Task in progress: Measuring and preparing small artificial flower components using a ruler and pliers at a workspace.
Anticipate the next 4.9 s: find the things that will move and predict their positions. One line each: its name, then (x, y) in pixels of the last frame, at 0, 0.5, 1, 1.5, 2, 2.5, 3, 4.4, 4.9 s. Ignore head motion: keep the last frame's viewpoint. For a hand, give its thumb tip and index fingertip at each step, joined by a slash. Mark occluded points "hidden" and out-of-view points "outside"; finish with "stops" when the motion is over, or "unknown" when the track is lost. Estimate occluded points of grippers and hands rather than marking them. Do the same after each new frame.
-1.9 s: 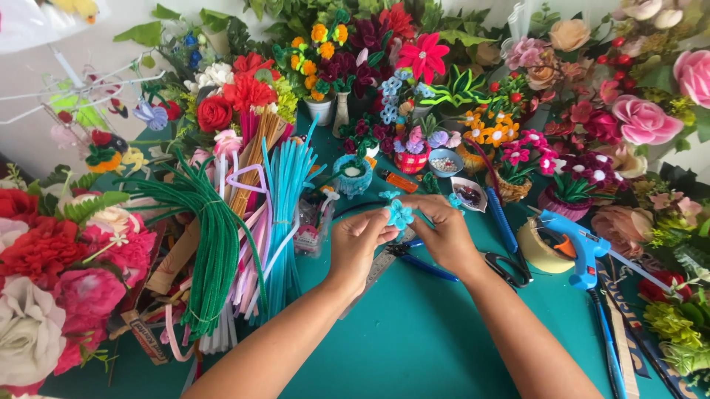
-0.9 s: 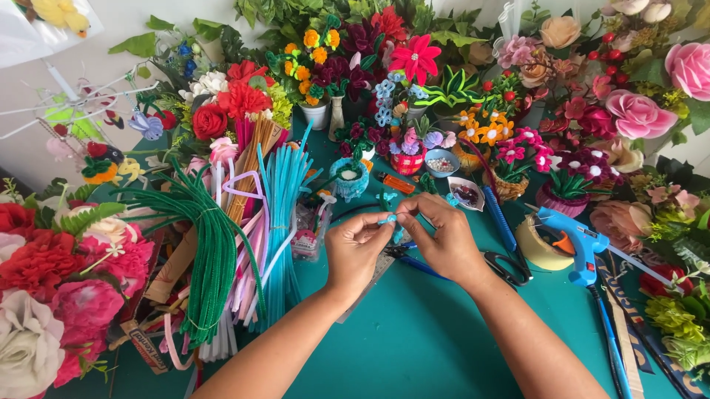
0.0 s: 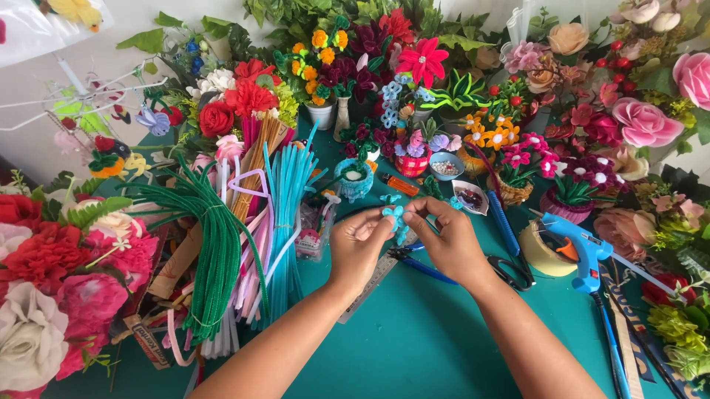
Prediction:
small turquoise pipe-cleaner flower: (394, 215) (392, 213) (396, 222) (395, 223) (401, 219) (401, 220) (394, 210) (389, 215) (439, 246)
left hand: (393, 219)/(396, 208) (395, 221)/(395, 208) (395, 227)/(396, 217) (397, 229)/(397, 218) (399, 224)/(400, 216) (400, 225)/(401, 217) (390, 220)/(391, 210) (389, 224)/(389, 212) (357, 214)/(337, 185)
right hand: (404, 212)/(400, 215) (403, 212)/(403, 211) (404, 219)/(399, 224) (405, 218)/(401, 221) (410, 221)/(394, 210) (411, 223)/(394, 214) (401, 224)/(401, 218) (402, 219)/(400, 212) (459, 184)/(458, 179)

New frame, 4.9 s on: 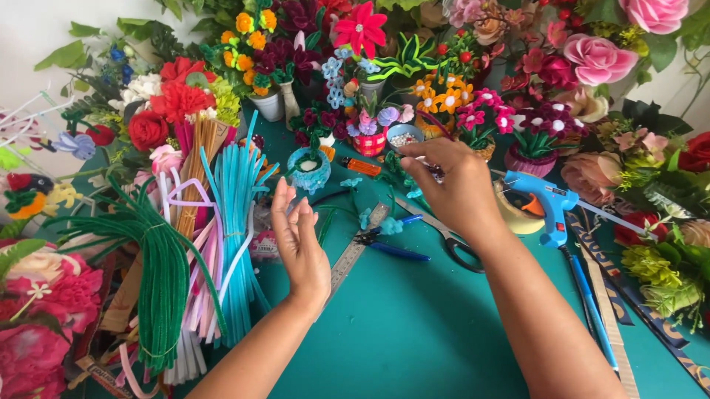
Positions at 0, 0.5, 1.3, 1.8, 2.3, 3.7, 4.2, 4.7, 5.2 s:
long turquoise pipe cleaner: hidden hidden hidden (257, 277) (266, 296) (246, 347) (361, 205) (371, 194) (373, 194)
left hand: (304, 210)/(279, 183) (275, 211)/(253, 169) (131, 243)/(129, 201) (242, 247)/(250, 232) (246, 248)/(246, 229) (264, 230)/(264, 212) (317, 226)/(342, 230) (312, 225)/(331, 226) (315, 229)/(334, 230)
right hand: (403, 160)/(402, 155) (431, 149)/(426, 142) (278, 297)/(270, 290) (270, 303)/(281, 311) (279, 322)/(282, 322) (315, 367)/(298, 367) (402, 187)/(391, 187) (435, 170)/(428, 167) (432, 171)/(420, 153)

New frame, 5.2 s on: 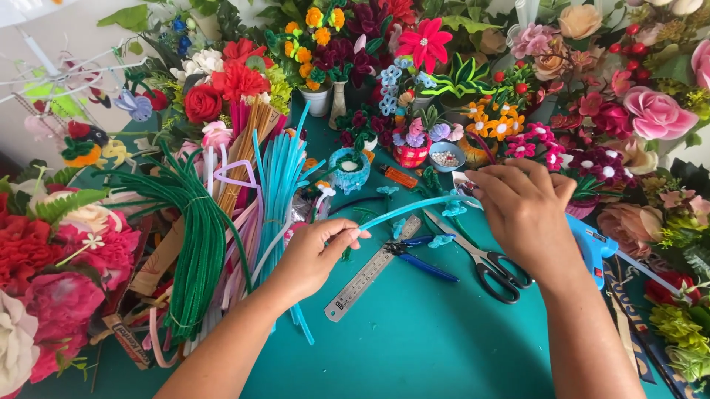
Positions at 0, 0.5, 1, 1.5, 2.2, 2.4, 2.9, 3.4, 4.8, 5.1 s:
long turquoise pipe cleaner: (415, 206) (412, 207) (453, 190) (355, 208) (372, 206) (373, 206) (375, 199) (373, 195) (353, 192) (359, 196)
left hand: (353, 230)/(369, 235) (354, 227)/(363, 226) (331, 225)/(261, 201) (363, 233)/(371, 218) (379, 205)/(384, 192) (386, 212)/(386, 191) (378, 213)/(391, 198) (379, 214)/(389, 197) (357, 203)/(373, 193) (360, 206)/(377, 195)
right hand: (478, 194)/(470, 174) (469, 208)/(459, 203) (452, 217)/(441, 211) (373, 264)/(364, 267) (396, 253)/(377, 250) (378, 263)/(370, 259) (392, 236)/(388, 240) (391, 236)/(385, 241) (395, 233)/(389, 235) (391, 239)/(384, 241)

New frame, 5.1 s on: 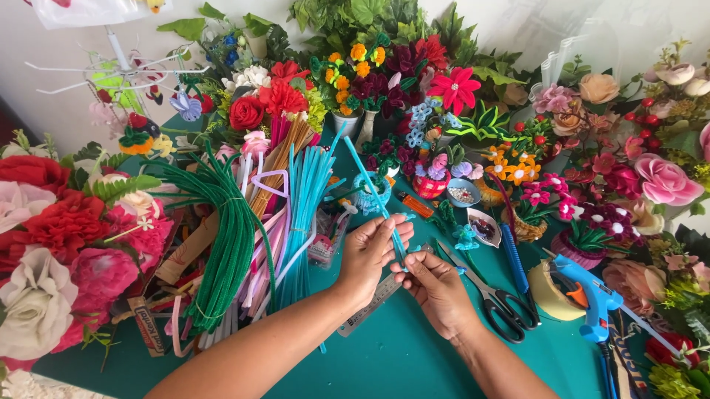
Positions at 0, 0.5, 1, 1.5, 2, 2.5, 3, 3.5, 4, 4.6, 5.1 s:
long turquoise pipe cleaner: (386, 216) (388, 218) (386, 217) (385, 215) (385, 216) (389, 213) (435, 238) (425, 251) (422, 248) (418, 230) (404, 224)
left hand: (390, 225)/(404, 218) (390, 225)/(405, 222) (387, 223)/(403, 219) (386, 222)/(402, 218) (386, 222)/(401, 217) (392, 221)/(404, 213) (428, 256)/(429, 251) (427, 254)/(428, 254) (425, 252)/(425, 246) (419, 242)/(422, 242) (409, 228)/(412, 222)
right hand: (411, 262)/(403, 263) (408, 262)/(400, 268) (405, 265)/(401, 265) (403, 266)/(386, 273) (402, 269)/(390, 272) (421, 249)/(415, 258) (447, 244)/(437, 228) (439, 245)/(437, 244) (436, 245)/(431, 243) (458, 235)/(460, 227) (416, 255)/(412, 260)

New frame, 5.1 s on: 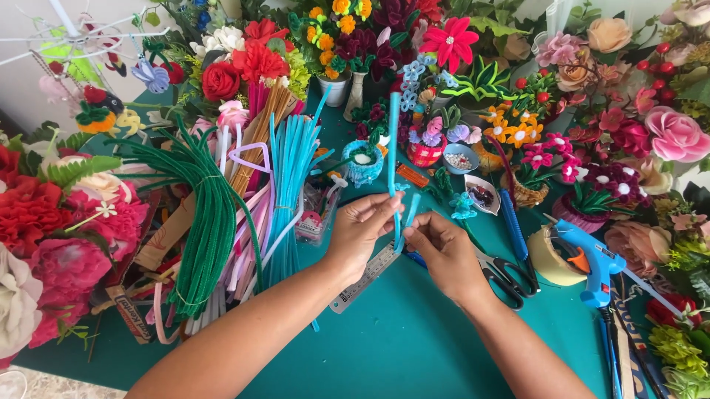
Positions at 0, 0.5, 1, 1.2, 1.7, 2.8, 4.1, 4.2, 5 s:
long turquoise pipe cleaner: (394, 197) (383, 207) (394, 190) (394, 189) (394, 190) (370, 185) (385, 191) (405, 208) (406, 243)
left hand: (399, 202)/(402, 194) (381, 198)/(389, 197) (398, 205)/(406, 198) (398, 205)/(408, 197) (401, 205)/(407, 194) (378, 191)/(383, 180) (390, 198)/(397, 189) (406, 217)/(412, 210) (406, 218)/(412, 212)
right hand: (407, 230)/(403, 235) (407, 255)/(400, 255) (411, 229)/(404, 236) (411, 227)/(403, 234) (410, 229)/(402, 235) (399, 229)/(396, 243) (422, 218)/(424, 198) (441, 209)/(436, 187) (406, 237)/(412, 228)

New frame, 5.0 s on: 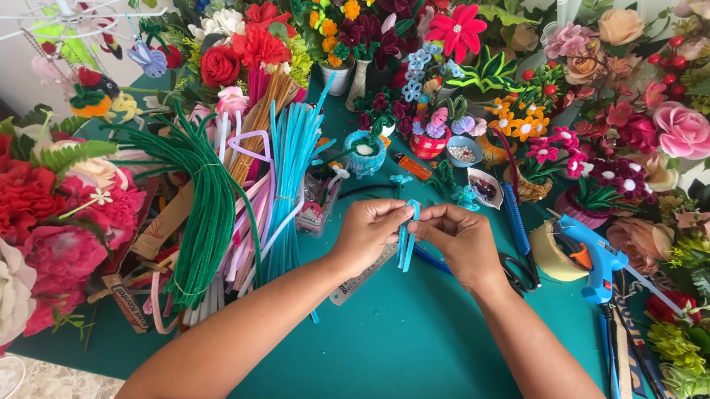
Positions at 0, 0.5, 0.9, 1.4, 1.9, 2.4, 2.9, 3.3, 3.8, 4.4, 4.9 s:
long turquoise pipe cleaner: (407, 235) (409, 235) (412, 235) (407, 235) (412, 269) (408, 272) (397, 212) (392, 206) (393, 204) (387, 201) (392, 198)
left hand: (408, 210)/(414, 204) (412, 214)/(419, 206) (418, 215)/(421, 207) (415, 211)/(421, 210) (432, 248)/(435, 253) (431, 251)/(435, 255) (399, 188)/(408, 185) (391, 185)/(399, 178) (394, 185)/(400, 176) (375, 175)/(382, 163) (386, 183)/(392, 168)
right hand: (407, 229)/(414, 220) (407, 225)/(415, 217) (412, 224)/(427, 211) (419, 225)/(420, 200) (434, 240)/(420, 226) (433, 242)/(425, 235) (419, 218)/(403, 228) (406, 231)/(388, 240) (395, 235)/(389, 255) (415, 215)/(391, 235) (398, 231)/(390, 250)

